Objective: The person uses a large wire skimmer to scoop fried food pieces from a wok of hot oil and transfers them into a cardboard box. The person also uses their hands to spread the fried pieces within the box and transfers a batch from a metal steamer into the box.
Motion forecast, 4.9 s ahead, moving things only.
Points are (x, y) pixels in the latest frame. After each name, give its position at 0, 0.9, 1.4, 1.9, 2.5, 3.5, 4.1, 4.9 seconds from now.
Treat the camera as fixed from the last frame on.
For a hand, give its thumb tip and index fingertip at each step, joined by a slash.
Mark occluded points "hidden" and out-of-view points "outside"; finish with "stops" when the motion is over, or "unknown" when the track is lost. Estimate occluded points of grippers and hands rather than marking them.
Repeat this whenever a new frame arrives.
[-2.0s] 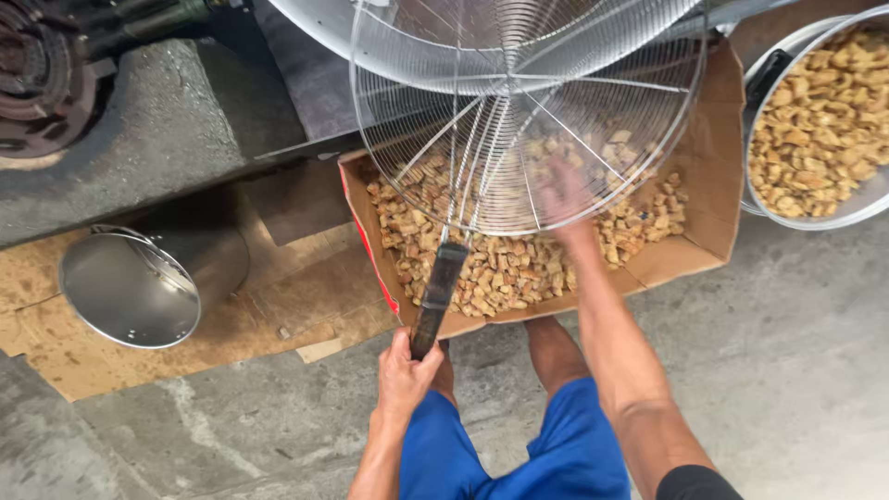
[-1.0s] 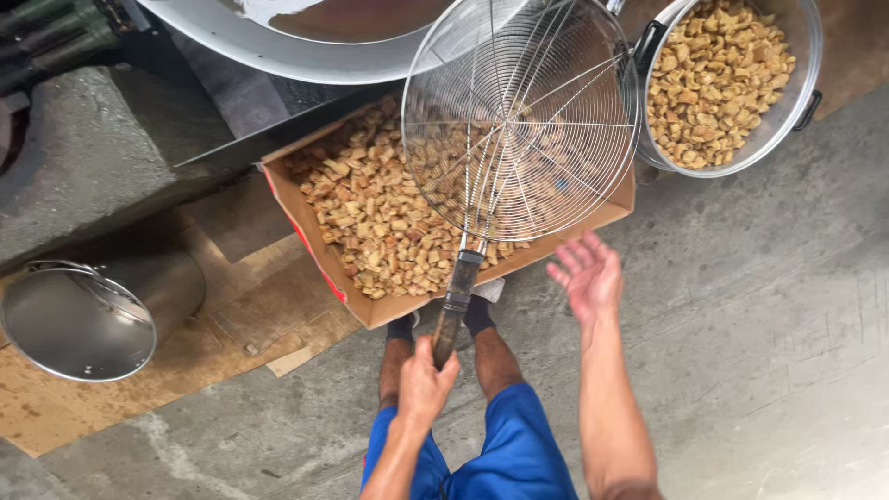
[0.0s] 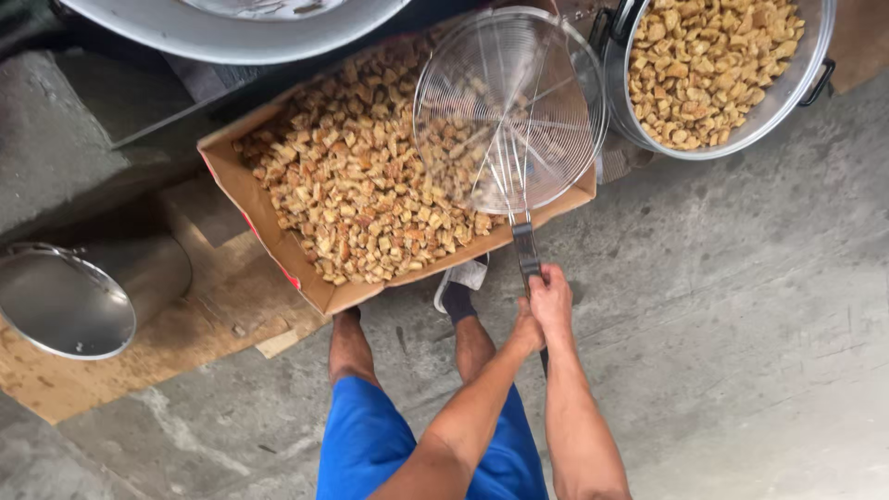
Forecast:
left hand: (563, 309)/(534, 286) (350, 187)/(313, 164) (353, 198)/(306, 165) (349, 196)/(321, 176) (360, 202)/(340, 181) (393, 152)/(361, 133) (377, 162)/(365, 148) (353, 177)/(347, 163)
right hand: (536, 273)/(541, 265) (421, 225)/(463, 214) (395, 218)/(441, 201) (390, 216)/(429, 202) (398, 219)/(419, 198) (429, 229)/(472, 223) (446, 206)/(458, 207) (428, 208)/(452, 205)

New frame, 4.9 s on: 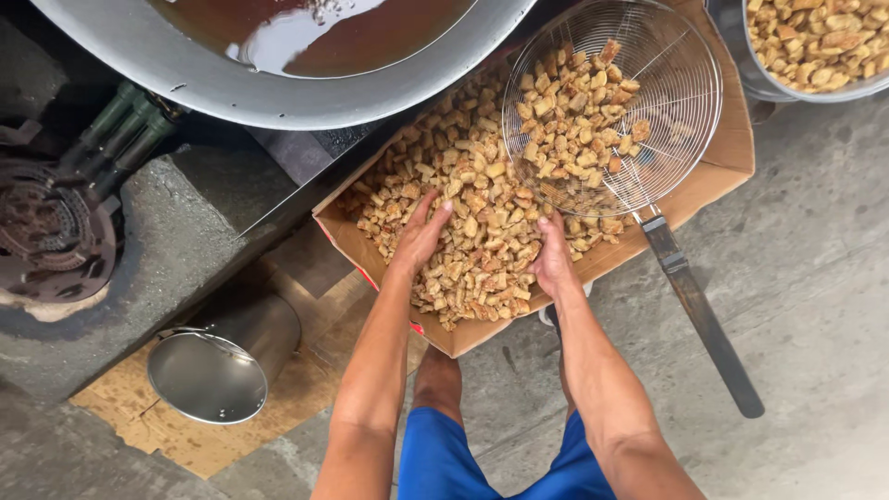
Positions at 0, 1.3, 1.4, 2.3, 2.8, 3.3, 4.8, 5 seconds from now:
left hand: (451, 203)/(436, 186) (457, 157)/(451, 123) (468, 155)/(451, 126) (490, 190)/(461, 176) (487, 201)/(459, 183) (548, 194)/(519, 163) (500, 224)/(463, 203) (531, 227)/(500, 196)
right hand: (534, 219)/(550, 207) (579, 250)/(610, 225) (571, 237)/(613, 209) (527, 220)/(548, 200) (525, 213)/(532, 206) (583, 204)/(546, 191) (523, 219)/(499, 215) (558, 217)/(533, 200)

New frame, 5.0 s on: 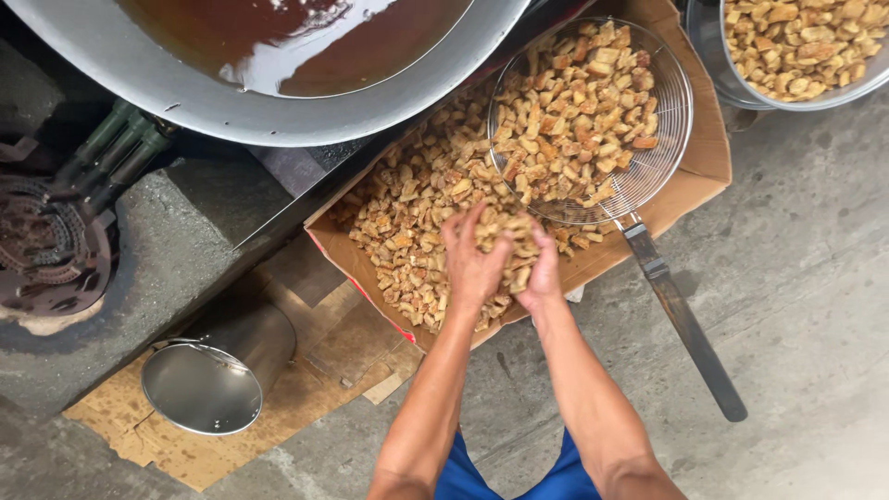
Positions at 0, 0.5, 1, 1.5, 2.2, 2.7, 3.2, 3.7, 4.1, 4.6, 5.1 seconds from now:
left hand: (508, 238)/(480, 209) (448, 154)/(438, 129) (458, 157)/(424, 136) (470, 174)/(445, 171) (533, 187)/(527, 173) (469, 255)/(432, 205) (457, 270)/(411, 268) (456, 272)/(413, 267) (502, 241)/(471, 240) (575, 177)/(552, 152) (415, 449)/(386, 416)
right hand: (535, 228)/(513, 212) (615, 244)/(601, 226) (525, 226)/(527, 225) (523, 214)/(507, 227) (584, 211)/(537, 200) (580, 261)/(577, 245) (484, 262)/(499, 247) (469, 254)/(479, 241) (505, 236)/(495, 223) (646, 147)/(635, 122) (430, 374)/(418, 341)

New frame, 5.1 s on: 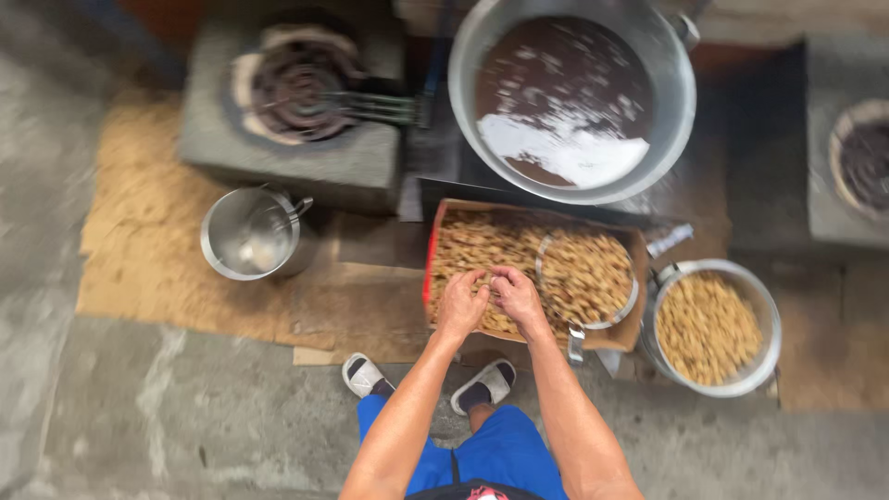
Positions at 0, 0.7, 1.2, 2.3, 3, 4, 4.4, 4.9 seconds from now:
left hand: (485, 288)/(480, 272) (154, 368)/(139, 357) outside outside outside (173, 354)/(184, 345) (315, 480)/(323, 465) outside
right hand: (496, 280)/(492, 271) (155, 341)/(158, 326) outside outside outside (316, 442)/(335, 434) outside outside

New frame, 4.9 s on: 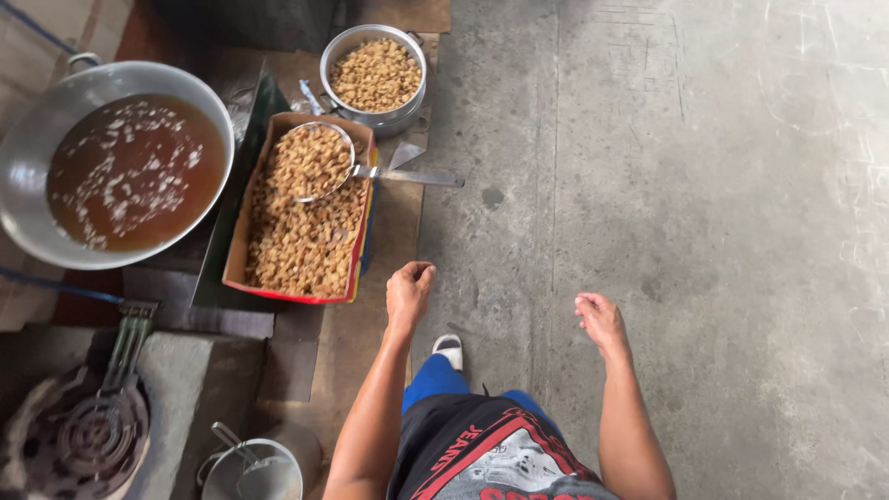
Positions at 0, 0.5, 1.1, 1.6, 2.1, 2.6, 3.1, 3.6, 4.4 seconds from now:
single fried piece: hidden hidden hidden hidden hidden hidden (418, 44) (364, 100) hidden
left hand: (430, 268)/(427, 267) (454, 150)/(450, 155) (426, 84)/(422, 91) (430, 59)/(427, 67) (439, 55)/(438, 58) (438, 58)/(438, 61) (419, 44)/(413, 45) (369, 97)/(362, 100) (368, 135)/(364, 139)
right hand: (577, 301)/(576, 299) (590, 177)/(587, 179) (527, 58)/(525, 62) (487, 38)/(485, 41) (470, 81)/(471, 80) (465, 98)/(467, 97) (422, 42)/(418, 48) (366, 100)/(365, 106) (379, 113)/(378, 114)

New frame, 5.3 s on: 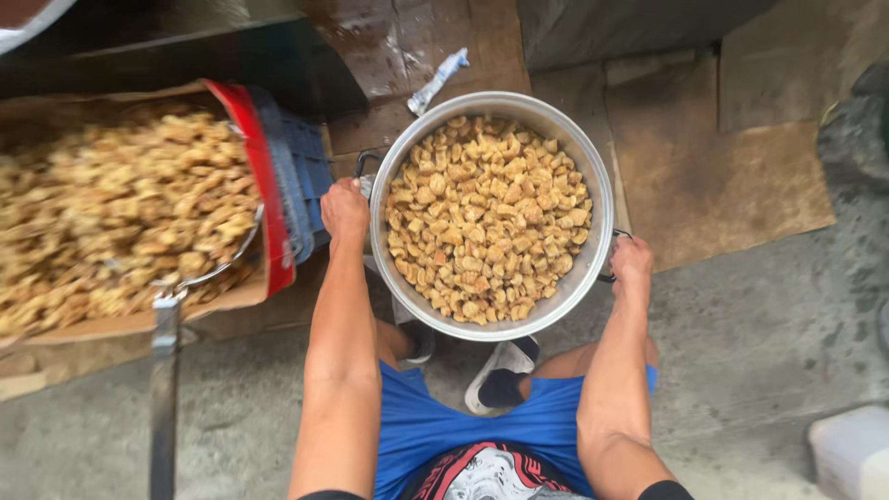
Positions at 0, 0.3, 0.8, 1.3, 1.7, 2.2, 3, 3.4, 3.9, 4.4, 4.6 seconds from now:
metal steamer with black handles: (492, 215) (457, 287) (237, 471) outside outside outside outside outside outside outside outside
batch of golden fried pieces: (486, 218) (452, 289) (235, 493) outside outside outside outside outside outside outside outside
left hand: (355, 178)/(353, 181) (269, 310)/(272, 305) outside outside outside outside outside outside outside unknown
right hand: (621, 237)/(617, 239) (625, 246)/(619, 257) (340, 282)/(364, 251) outside outside outside unknown

